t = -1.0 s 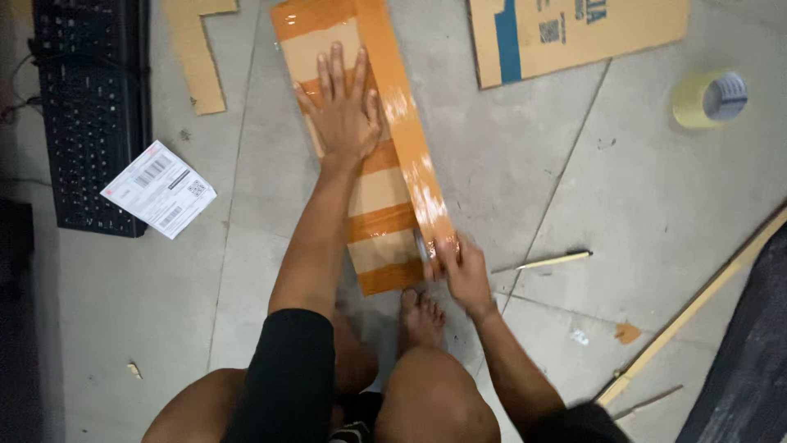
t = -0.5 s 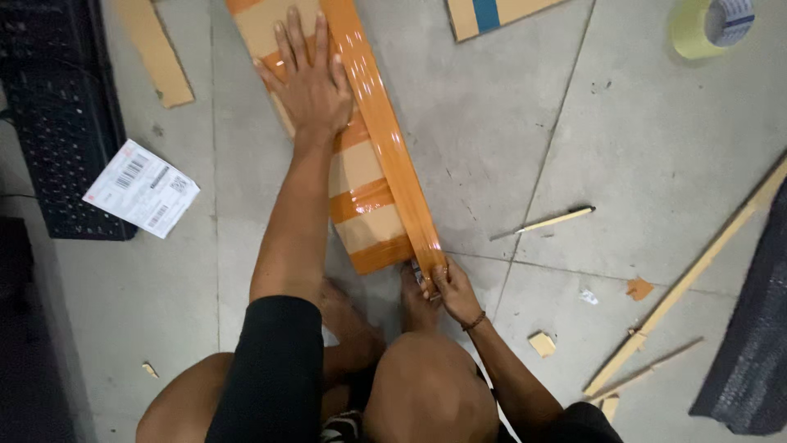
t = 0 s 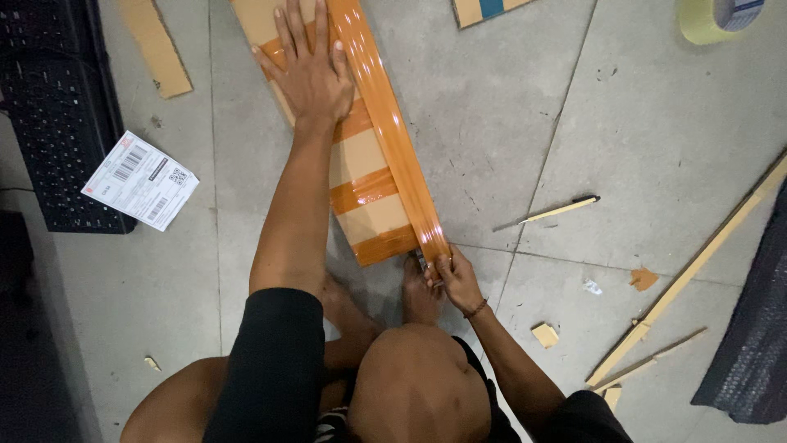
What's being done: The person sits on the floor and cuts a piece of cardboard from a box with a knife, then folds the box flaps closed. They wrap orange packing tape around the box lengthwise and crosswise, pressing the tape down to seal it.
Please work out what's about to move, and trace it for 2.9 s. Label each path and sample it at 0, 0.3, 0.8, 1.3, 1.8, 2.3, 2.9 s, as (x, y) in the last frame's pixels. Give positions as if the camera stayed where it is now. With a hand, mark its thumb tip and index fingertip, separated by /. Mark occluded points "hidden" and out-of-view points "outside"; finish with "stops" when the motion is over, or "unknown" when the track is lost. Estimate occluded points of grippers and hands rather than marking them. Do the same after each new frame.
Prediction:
cardboard box wrapped in orange tape: (339, 116) (339, 114) (344, 113) (342, 108) (336, 98) (357, 119) (330, 94)
orange packing tape roll: (433, 267) (431, 265) (432, 261) (430, 261) (421, 264) (430, 259) (401, 245)
left hand: (335, 39)/outside (337, 39)/(320, 1) (339, 32)/outside outside (466, 218)/(481, 197) (445, 253)/(422, 241) (403, 215)/(407, 209)
right hand: (440, 253)/(429, 249) (438, 249)/(431, 243) (435, 238)/(428, 248) (434, 235)/(425, 250) (432, 240)/(426, 247) (433, 242)/(451, 201) (393, 207)/(374, 182)

